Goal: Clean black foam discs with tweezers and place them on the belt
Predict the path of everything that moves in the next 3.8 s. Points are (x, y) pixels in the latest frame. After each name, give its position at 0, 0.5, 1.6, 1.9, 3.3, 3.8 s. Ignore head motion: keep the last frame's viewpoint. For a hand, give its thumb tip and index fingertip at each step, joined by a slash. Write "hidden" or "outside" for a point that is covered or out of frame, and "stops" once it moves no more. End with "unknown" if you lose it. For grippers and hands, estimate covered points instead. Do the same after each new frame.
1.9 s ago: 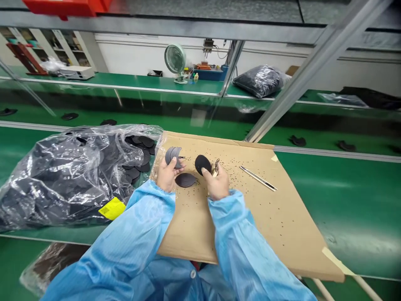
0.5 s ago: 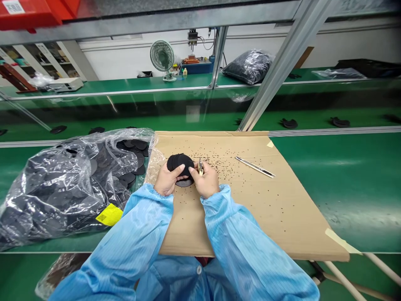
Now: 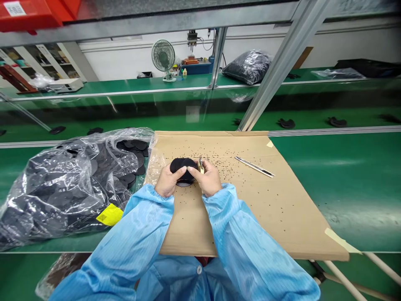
small metal clippers: (201, 166) (204, 164) (195, 173) (211, 164) (215, 165) (208, 164)
curved black plastic part: (182, 167) (183, 168) (180, 167) (173, 159) (157, 127) (157, 127)
curved black plastic part: (237, 123) (237, 123) (237, 123) (237, 123) hidden (204, 173)
left hand: (186, 168)/(187, 161) (187, 168)/(186, 162) (182, 165)/(185, 163) (180, 158)/(174, 148) unknown
right hand: (188, 167)/(192, 162) (187, 167)/(195, 164) (187, 171)/(184, 168) (201, 161)/(202, 163) (208, 162)/(211, 161) (197, 164)/(200, 161)

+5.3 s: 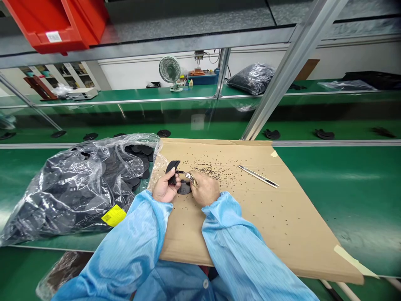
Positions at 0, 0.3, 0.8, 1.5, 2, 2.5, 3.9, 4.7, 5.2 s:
small metal clippers: (191, 178) (195, 176) (192, 179) (183, 186) (184, 185) (183, 185) (185, 183) (182, 178) (204, 173)
black foam disc: (184, 188) (184, 188) (184, 188) (184, 188) (184, 188) (184, 188) (184, 188) (178, 185) (186, 172)
curved black plastic part: (172, 171) (171, 169) (174, 173) (176, 179) (175, 177) (176, 177) (170, 164) (164, 166) (184, 172)
left hand: (175, 169)/(176, 171) (174, 166)/(174, 168) (173, 167)/(173, 166) (178, 168)/(178, 169) (176, 168)/(178, 168) (178, 168)/(178, 169) (167, 161)/(166, 164) (170, 167)/(163, 164) (187, 175)/(186, 167)
right hand: (193, 181)/(187, 176) (192, 179)/(187, 174) (189, 182)/(185, 178) (186, 189)/(181, 184) (185, 189)/(181, 184) (185, 188)/(181, 184) (186, 184)/(183, 179) (183, 183)/(181, 175) (195, 171)/(195, 170)

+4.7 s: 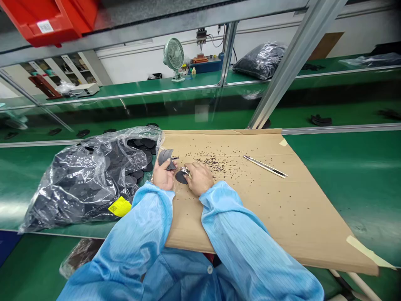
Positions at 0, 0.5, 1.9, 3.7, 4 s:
small metal clippers: (185, 171) (207, 164) (201, 169) hidden (215, 165)
black foam disc: (181, 177) (190, 163) hidden hidden hidden
curved black plastic part: (166, 158) (186, 165) (184, 167) (164, 126) (164, 126)
curved black plastic part: (266, 124) hidden hidden hidden (250, 114)
left hand: (172, 159)/(166, 157) (190, 166)/(189, 159) (184, 163)/(186, 164) (247, 125)/(241, 118) (240, 119)/(237, 113)
right hand: (186, 175)/(184, 167) (198, 163)/(198, 162) (191, 169)/(189, 165) unknown

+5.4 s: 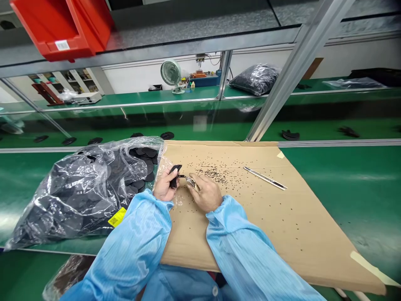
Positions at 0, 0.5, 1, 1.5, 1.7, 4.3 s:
small metal clippers: (191, 181) (191, 181) (196, 180) (188, 186) (186, 187) (183, 147)
left hand: (179, 170)/(177, 167) (179, 170)/(177, 167) (177, 168)/(174, 166) (179, 169)/(181, 169) (180, 170)/(182, 170) (188, 170)/(186, 169)
right hand: (189, 184)/(189, 175) (192, 184)/(188, 177) (191, 183)/(189, 175) (187, 189)/(184, 181) (186, 191)/(183, 184) (170, 150)/(173, 146)

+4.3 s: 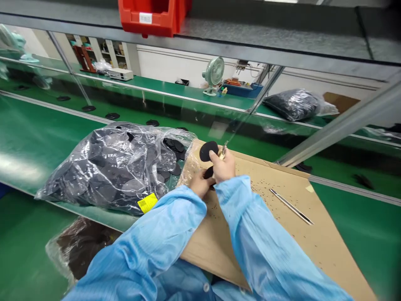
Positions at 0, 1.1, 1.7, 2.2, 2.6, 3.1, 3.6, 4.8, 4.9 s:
small metal clippers: (223, 152) (235, 187) (230, 189) (228, 187) (233, 187) (236, 188) (233, 190) (239, 189) (240, 188)
curved black plastic part: (209, 173) (213, 173) (206, 168) (212, 174) (216, 178) (219, 182) (218, 178) (214, 141) (217, 132)
black foam disc: (209, 151) (225, 183) (216, 184) (220, 176) (218, 179) (221, 182) hidden hidden hidden
left hand: (220, 175)/(215, 173) (224, 181)/(215, 169) (218, 172)/(211, 165) (223, 180)/(216, 170) (227, 184)/(219, 175) (228, 188)/(223, 181) (219, 178)/(215, 174) (216, 145)/(213, 138) (220, 138)/(217, 128)
right hand: (210, 152)/(211, 147) (227, 184)/(228, 176) (224, 187)/(222, 181) (223, 185)/(223, 190) (226, 182)/(224, 183) (225, 184)/(225, 188) (227, 186)/(223, 179) (237, 182)/(232, 180) (238, 182)/(233, 180)

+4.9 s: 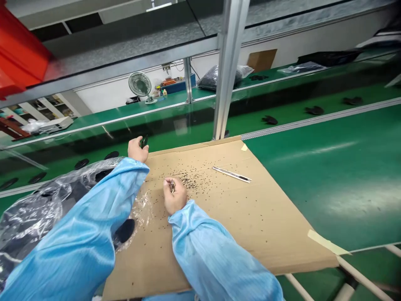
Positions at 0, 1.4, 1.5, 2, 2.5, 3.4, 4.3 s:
small metal clippers: (172, 186) (169, 185) (171, 183) (161, 187) (160, 191) (165, 185) (155, 197)
curved black plastic part: (143, 143) hidden hidden (115, 159) stops
curved black plastic part: (220, 135) (150, 131) (137, 154) (126, 193) (125, 194) (125, 189) (127, 198)
left hand: (149, 147)/(144, 139) (148, 124)/(150, 123) (145, 145)/(145, 145) (142, 182)/(141, 179) (141, 183)/(141, 180) (140, 182)/(139, 181) (143, 183)/(146, 181)
right hand: (166, 182)/(164, 182) (162, 186)/(165, 181) (160, 186)/(170, 175) (157, 191)/(157, 179) (156, 194)/(157, 183) (161, 189)/(160, 181) (155, 202)/(154, 195)

